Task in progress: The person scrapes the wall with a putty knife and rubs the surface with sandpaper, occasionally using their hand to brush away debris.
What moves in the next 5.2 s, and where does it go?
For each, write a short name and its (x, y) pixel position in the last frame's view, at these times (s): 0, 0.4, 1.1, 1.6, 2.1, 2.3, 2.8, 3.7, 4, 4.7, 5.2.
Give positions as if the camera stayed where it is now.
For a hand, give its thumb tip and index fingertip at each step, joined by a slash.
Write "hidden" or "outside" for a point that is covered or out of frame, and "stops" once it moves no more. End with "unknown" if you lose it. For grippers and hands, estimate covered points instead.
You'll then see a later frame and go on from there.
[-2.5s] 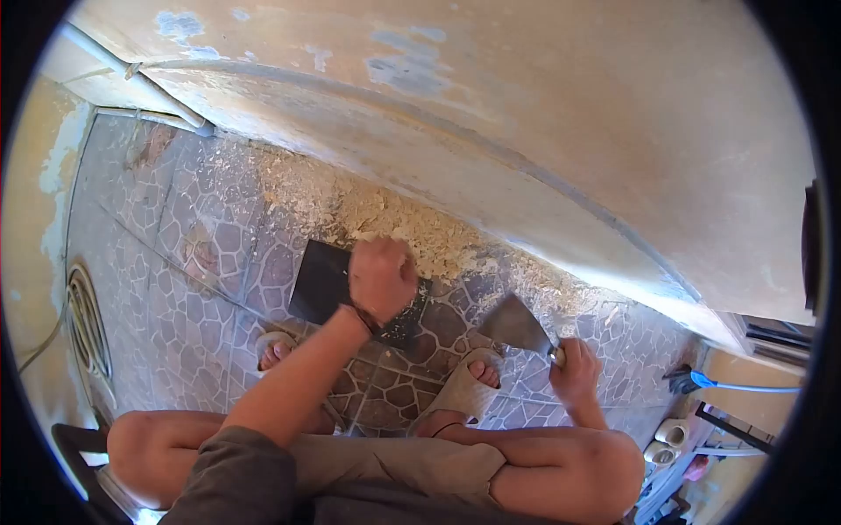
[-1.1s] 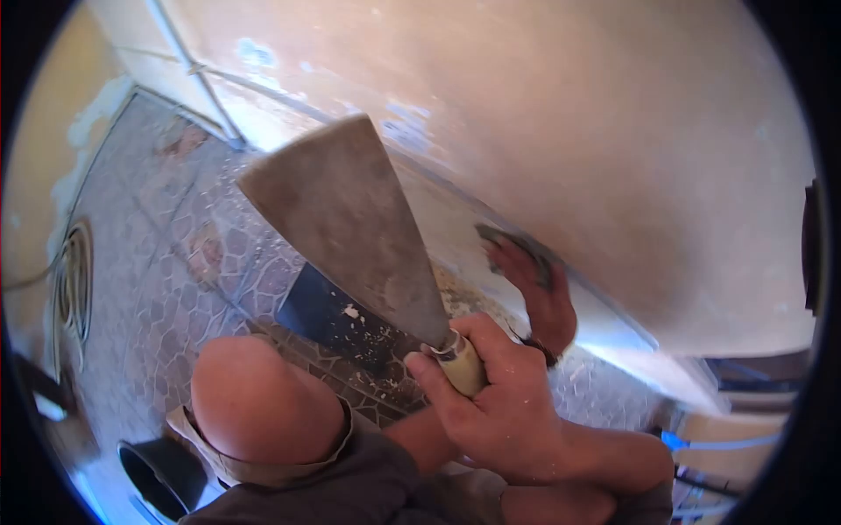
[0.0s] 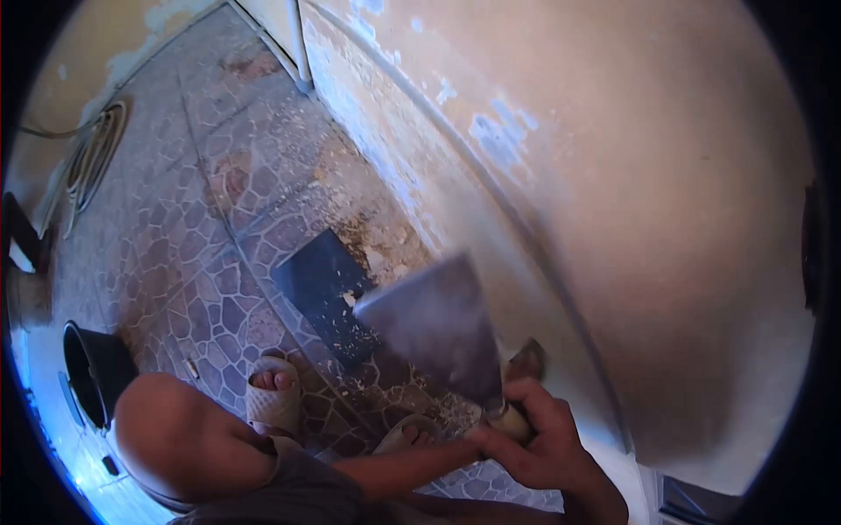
metal putty knife with pale handle: (449, 341) (527, 367) (538, 316) (541, 302) (541, 284) (531, 293) (507, 254) (474, 376) (484, 392) (471, 364) (459, 366)
small dusty gray sandpaper piece: (526, 361) (383, 229) (364, 242) (364, 242) (364, 242) (364, 242) (364, 242) (364, 242) (364, 242) (319, 238) (378, 137)
left hand: (510, 316)/(488, 286) (395, 239)/(368, 238) (542, 344)/(519, 276) (550, 328)/(519, 263) (542, 311)/(516, 253) (539, 319)/(514, 260) (517, 271)/(491, 212) (463, 146)/(424, 120) (475, 340)/(476, 323) (316, 225)/(305, 225) (395, 134)/(369, 127)
right hand: (473, 432)/(491, 404) (522, 425)/(528, 398) (530, 380)/(534, 345) (532, 372)/(530, 338) (535, 353)/(532, 318) (534, 355)/(526, 322) (503, 321)/(497, 288) (475, 400)/(483, 388) (484, 409)/(492, 399) (479, 400)/(490, 384) (470, 404)/(479, 390)

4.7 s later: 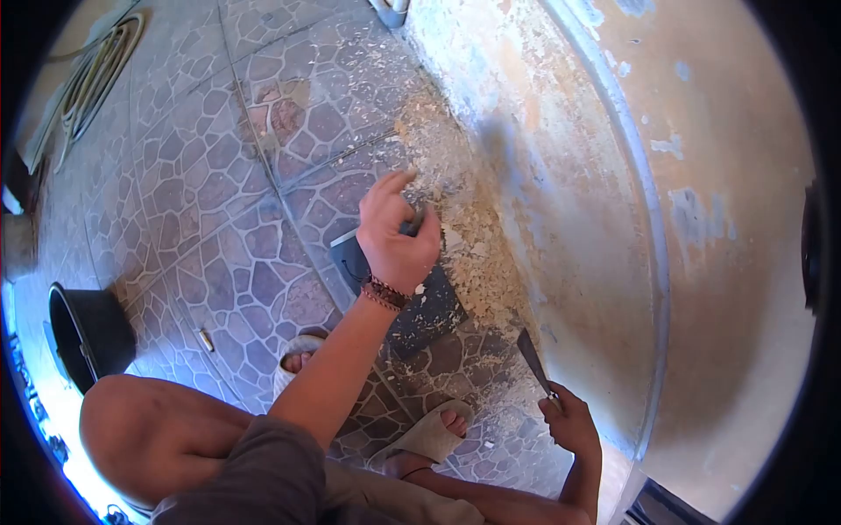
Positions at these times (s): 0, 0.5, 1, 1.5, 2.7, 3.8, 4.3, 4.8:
metal putty knife with pale handle: (536, 367) (523, 368) (520, 395) (519, 374) (531, 395) (656, 259) (706, 290) (709, 301)
small dusty gray sandpaper piece: (415, 218) (507, 114) (529, 184) (459, 75) (499, 168) (557, 164) (532, 69) (553, 125)
left hand: (427, 206)/(415, 206) (548, 128)/(506, 102) (495, 89)/(472, 76) (505, 125)/(487, 105) (518, 157)/(493, 131) (574, 163)/(567, 122) (570, 78)/(541, 39) (580, 128)/(552, 89)
right hand: (542, 405)/(548, 388) (533, 407)/(536, 392) (530, 419)/(529, 403) (531, 408)/(533, 391) (545, 428)/(542, 412) (646, 328)/(646, 295) (682, 341)/(667, 338) (686, 351)/(674, 343)

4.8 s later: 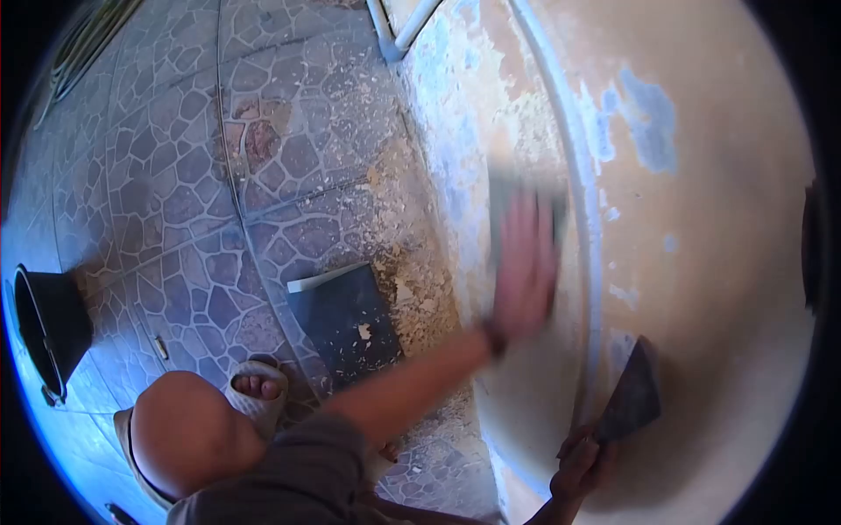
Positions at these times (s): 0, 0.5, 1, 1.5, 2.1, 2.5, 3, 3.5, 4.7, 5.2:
metal putty knife with pale handle: (628, 407) (654, 413) (634, 317) (537, 319) (562, 278) (548, 217) (519, 130) (519, 104) (506, 118) (503, 77)
small dusty gray sandpaper piece: (526, 217) (530, 255) (388, 203) (350, 211) stops
left hand: (550, 241)/(535, 191) (551, 297)/(547, 250) (364, 197)/(350, 192) (517, 274)/(504, 230) (569, 293)/(555, 223) (550, 243)/(538, 181) (528, 147)/(512, 97) (528, 141)/(519, 100) (508, 141)/(506, 126) (516, 122)/(505, 100)
right hand: (596, 444)/(589, 433) (613, 458)/(598, 448) (619, 399)/(624, 346) (524, 386)/(543, 347) (547, 348)/(550, 312) (529, 298)/(527, 268) (510, 202)/(505, 185) (515, 190)/(501, 179) (491, 197)/(484, 184) (503, 153)/(491, 151)

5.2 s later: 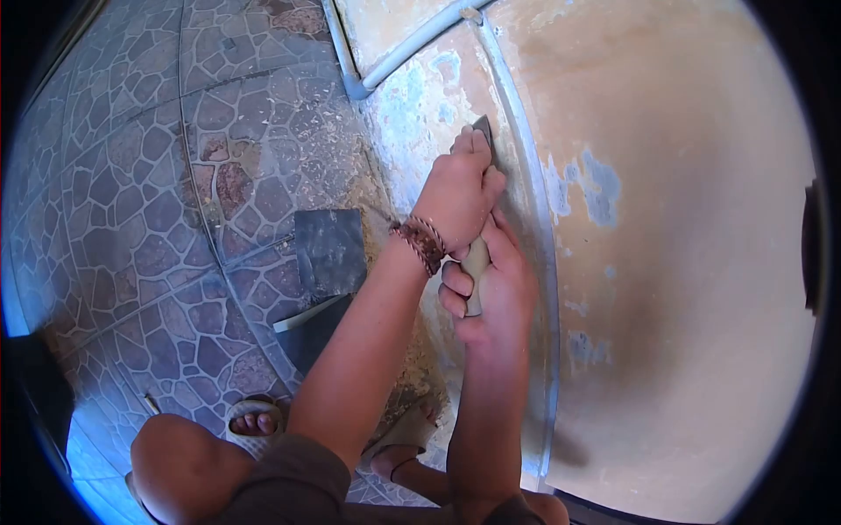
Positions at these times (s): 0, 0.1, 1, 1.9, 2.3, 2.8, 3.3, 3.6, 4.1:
metal putty knife with pale handle: (489, 151) (500, 168) (498, 159) (484, 139) (485, 133) (483, 311) (572, 295) (526, 263) (514, 207)
left hand: (499, 192)/(484, 163) (500, 193)/(491, 161) (498, 189)/(490, 148) (494, 164)/(485, 134) (495, 164)/(485, 128) (462, 136)/(437, 110) (459, 260)/(454, 241) (453, 228)/(439, 206) (518, 213)/(493, 173)
right hand: (494, 222)/(477, 212) (496, 239)/(479, 227) (489, 233)/(476, 216) (481, 219)/(467, 218) (482, 217)/(459, 225) (507, 384)/(507, 352) (573, 373)/(562, 344) (519, 328)/(516, 278) (533, 277)/(514, 236)

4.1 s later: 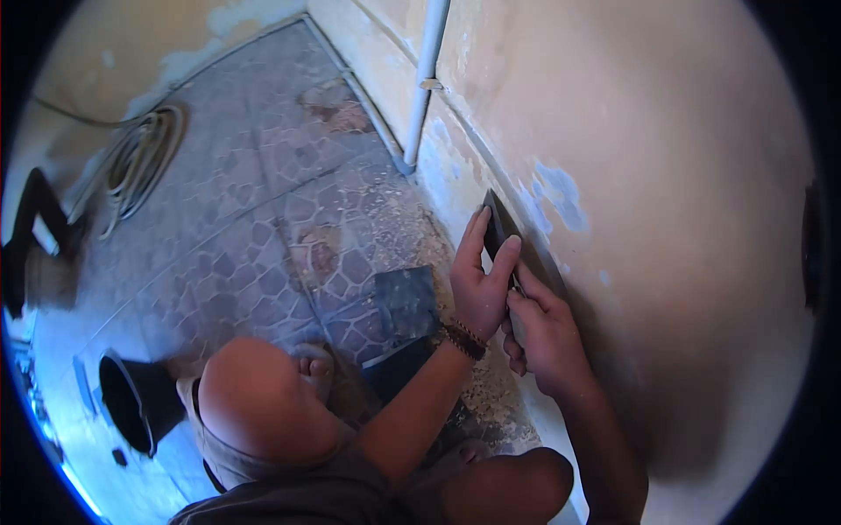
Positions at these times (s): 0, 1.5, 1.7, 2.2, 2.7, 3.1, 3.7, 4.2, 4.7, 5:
metal putty knife with pale handle: (499, 236) (474, 197) (472, 189) (466, 179) (474, 195) (475, 202) (474, 201) (479, 222) (476, 201) (470, 186)
left hand: (507, 240)/(486, 211) (478, 212)/(471, 179) (475, 209)/(470, 180) (474, 208)/(470, 179) (475, 220)/(474, 189) (475, 224)/(472, 197) (474, 218)/(475, 190) (490, 224)/(476, 189) (483, 210)/(472, 181) (475, 207)/(469, 181)
right hand: (513, 296)/(508, 263) (469, 262)/(467, 250) (465, 262)/(468, 247) (461, 259)/(466, 246) (465, 269)/(465, 257) (462, 266)/(464, 254) (459, 267)/(461, 251) (479, 278)/(477, 261) (478, 262)/(480, 247) (470, 257)/(470, 244)

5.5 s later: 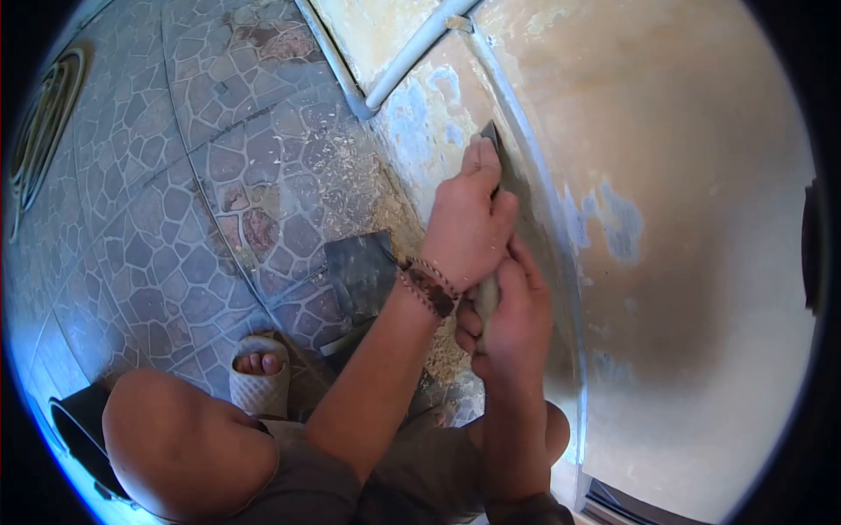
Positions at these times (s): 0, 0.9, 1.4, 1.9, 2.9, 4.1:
metal putty knife with pale handle: (497, 157) (488, 150) (459, 229) (502, 201) (496, 185) (491, 157)
left hand: (505, 201)/(492, 158) (496, 174)/(475, 122) (442, 202)/(452, 192) (487, 175)/(492, 200) (478, 163)/(492, 183) (476, 131)/(492, 147)
right hand: (506, 264)/(490, 244) (502, 239)/(483, 221) (430, 286)/(438, 268) (478, 223)/(467, 216) (462, 219)/(453, 215) (464, 211)/(441, 219)

